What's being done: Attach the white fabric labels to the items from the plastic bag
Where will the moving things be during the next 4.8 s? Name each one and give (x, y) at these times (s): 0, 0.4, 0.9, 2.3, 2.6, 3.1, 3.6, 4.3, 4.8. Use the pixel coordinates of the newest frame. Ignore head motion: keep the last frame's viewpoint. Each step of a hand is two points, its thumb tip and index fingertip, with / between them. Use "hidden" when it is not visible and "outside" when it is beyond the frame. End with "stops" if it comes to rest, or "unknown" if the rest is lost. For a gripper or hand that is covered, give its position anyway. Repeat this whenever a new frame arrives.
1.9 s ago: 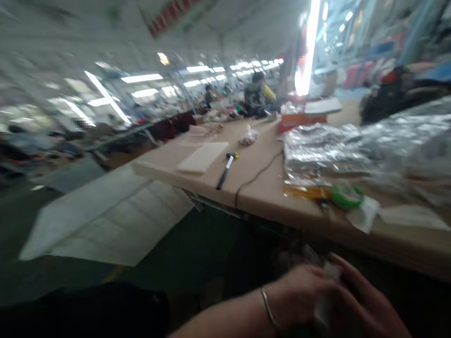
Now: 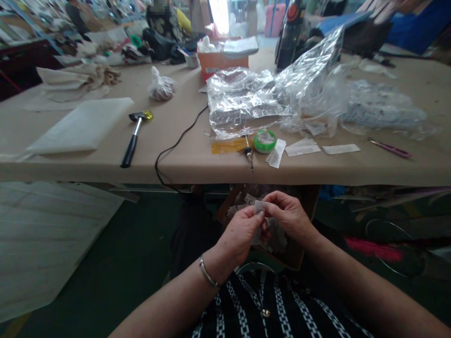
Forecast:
white fabric label: (259, 209) (256, 194) (252, 184) (253, 194) (249, 192) hidden hidden hidden hidden
white fabric label: hidden hidden hidden hidden (274, 152) (275, 183) (274, 197) (279, 195) (274, 200)
left hand: (269, 211)/(267, 220) (260, 197)/(263, 199) (250, 180)/(253, 184) (250, 189)/(254, 189) (256, 197)/(260, 198) (281, 181)/(280, 183) (279, 191)/(279, 190) (283, 188)/(286, 189) (279, 192)/(280, 192)
right hand: (264, 204)/(265, 207) (260, 192)/(259, 195) (257, 177)/(257, 181) (273, 173)/(270, 165) (278, 166)/(271, 160) (281, 201)/(274, 194) (298, 167)/(293, 160) (286, 208)/(279, 211) (317, 165)/(328, 146)

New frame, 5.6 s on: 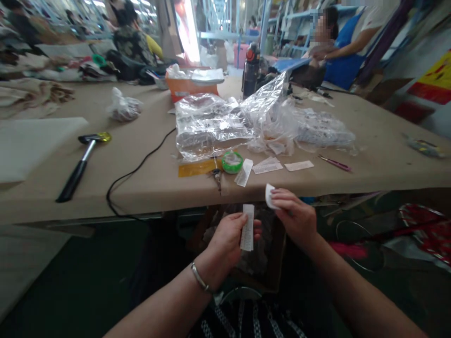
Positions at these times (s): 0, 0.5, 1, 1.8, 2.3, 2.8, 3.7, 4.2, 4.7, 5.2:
white fabric label: (247, 227) (239, 225) (240, 230) (244, 243) (234, 237) (227, 234) (219, 206) (219, 205) (218, 217) hidden
white fabric label: (271, 196) (239, 227) hidden hidden hidden hidden hidden hidden hidden hidden
left hand: (249, 216)/(253, 218) (245, 213)/(242, 216) (244, 216)/(248, 218) (251, 229)/(257, 233) (240, 225)/(246, 226) (233, 222)/(238, 225) (217, 201)/(221, 204) (216, 197)/(220, 200) (218, 209)/(221, 208) (236, 208)/(240, 212)
right hand: (277, 206)/(272, 205) (246, 238)/(237, 238) (247, 237)/(244, 229) (250, 234)/(241, 224) (243, 219)/(237, 207) (234, 214)/(236, 219) (223, 201)/(224, 204) (223, 197)/(223, 201) (240, 194)/(237, 187) (250, 199)/(243, 198)

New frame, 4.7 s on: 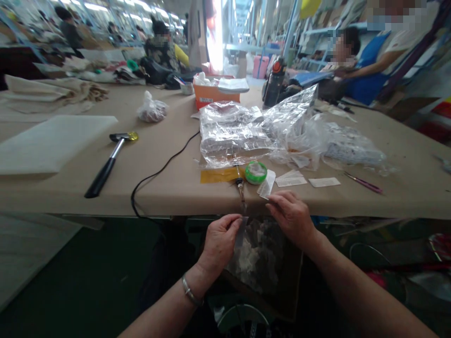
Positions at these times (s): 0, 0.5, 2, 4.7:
white fabric label: (266, 184) (273, 191) (274, 240) (266, 258)
left hand: (241, 219)/(244, 218) (262, 221)/(265, 226) (278, 221)/(279, 226) (283, 235)/(285, 246)
right hand: (267, 206)/(263, 198) (278, 213)/(270, 211) (278, 249)/(271, 253) (268, 260)/(254, 234)

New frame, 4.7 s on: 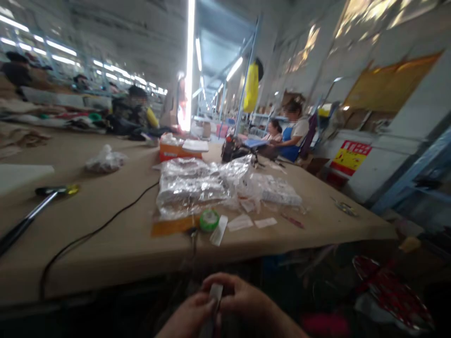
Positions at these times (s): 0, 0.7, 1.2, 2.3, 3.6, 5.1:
white fabric label: (212, 308) (212, 321) (203, 322) (197, 271) hidden hidden
white fabric label: hidden hidden hidden hidden (221, 230) (221, 291)
left hand: (228, 278)/(231, 291) (225, 301)/(225, 309) (214, 294)/(215, 301) (195, 264)/(200, 269) (194, 276)/(198, 268) (225, 271)/(228, 271)
right hand: (215, 311)/(206, 286) (221, 299)/(215, 280) (215, 288)/(214, 289) (202, 262)/(203, 265) (223, 250)/(219, 238) (239, 244)/(236, 234)

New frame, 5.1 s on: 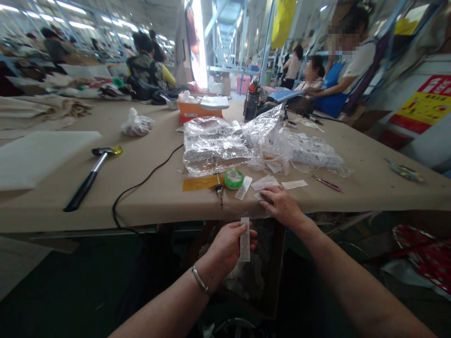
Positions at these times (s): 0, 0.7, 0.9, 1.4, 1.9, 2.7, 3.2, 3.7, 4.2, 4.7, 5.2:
white fabric label: (245, 239) (253, 266) (248, 275) (256, 256) (246, 243) (234, 261) (244, 262) (257, 249) (248, 251) (247, 254) (249, 264)
white fabric label: hidden hidden hidden hidden hidden hidden (294, 184) (269, 215) (248, 251) hidden hidden
left hand: (248, 225)/(251, 225) (255, 248)/(260, 249) (251, 254)/(258, 256) (257, 238)/(261, 240) (253, 234)/(254, 234) (238, 245)/(242, 245) (250, 248)/(253, 247) (258, 234)/(264, 233) (251, 236)/(255, 235) (253, 238)/(258, 236) (258, 249)/(260, 254)
right hand: (262, 203)/(259, 194) (264, 198)/(263, 199) (272, 200)/(267, 201) (264, 269)/(255, 272) (252, 263)/(244, 265) (262, 185)/(261, 179) (288, 203)/(288, 190) (276, 229)/(269, 227) (256, 262)/(248, 265) (261, 252)/(258, 235) (251, 238)/(256, 240)

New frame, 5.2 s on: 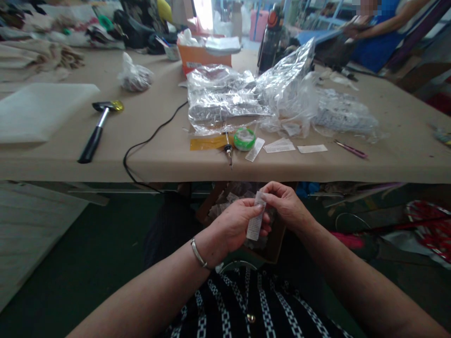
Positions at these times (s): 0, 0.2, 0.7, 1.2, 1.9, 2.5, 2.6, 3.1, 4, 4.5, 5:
white fabric label: (256, 218) (258, 218) (260, 226) (252, 221) (245, 224) (240, 222) (239, 221) (233, 192) (231, 180) (231, 180) (230, 190)
left hand: (266, 206)/(268, 210) (269, 208)/(271, 213) (275, 216)/(273, 221) (265, 213)/(263, 218) (258, 213)/(256, 216) (253, 207)/(251, 214) (251, 206)/(249, 214) (243, 193)/(245, 202) (228, 174)/(232, 177) (228, 171)/(231, 175) (228, 181)/(231, 185)
right hand: (260, 196)/(264, 198) (265, 204)/(254, 190) (269, 218)/(255, 210) (257, 210)/(252, 193) (251, 208)/(245, 193) (247, 203)/(244, 193) (244, 202)/(245, 202) (236, 189)/(238, 192) (234, 173)/(235, 177) (234, 170)/(235, 174) (244, 171)/(243, 168)

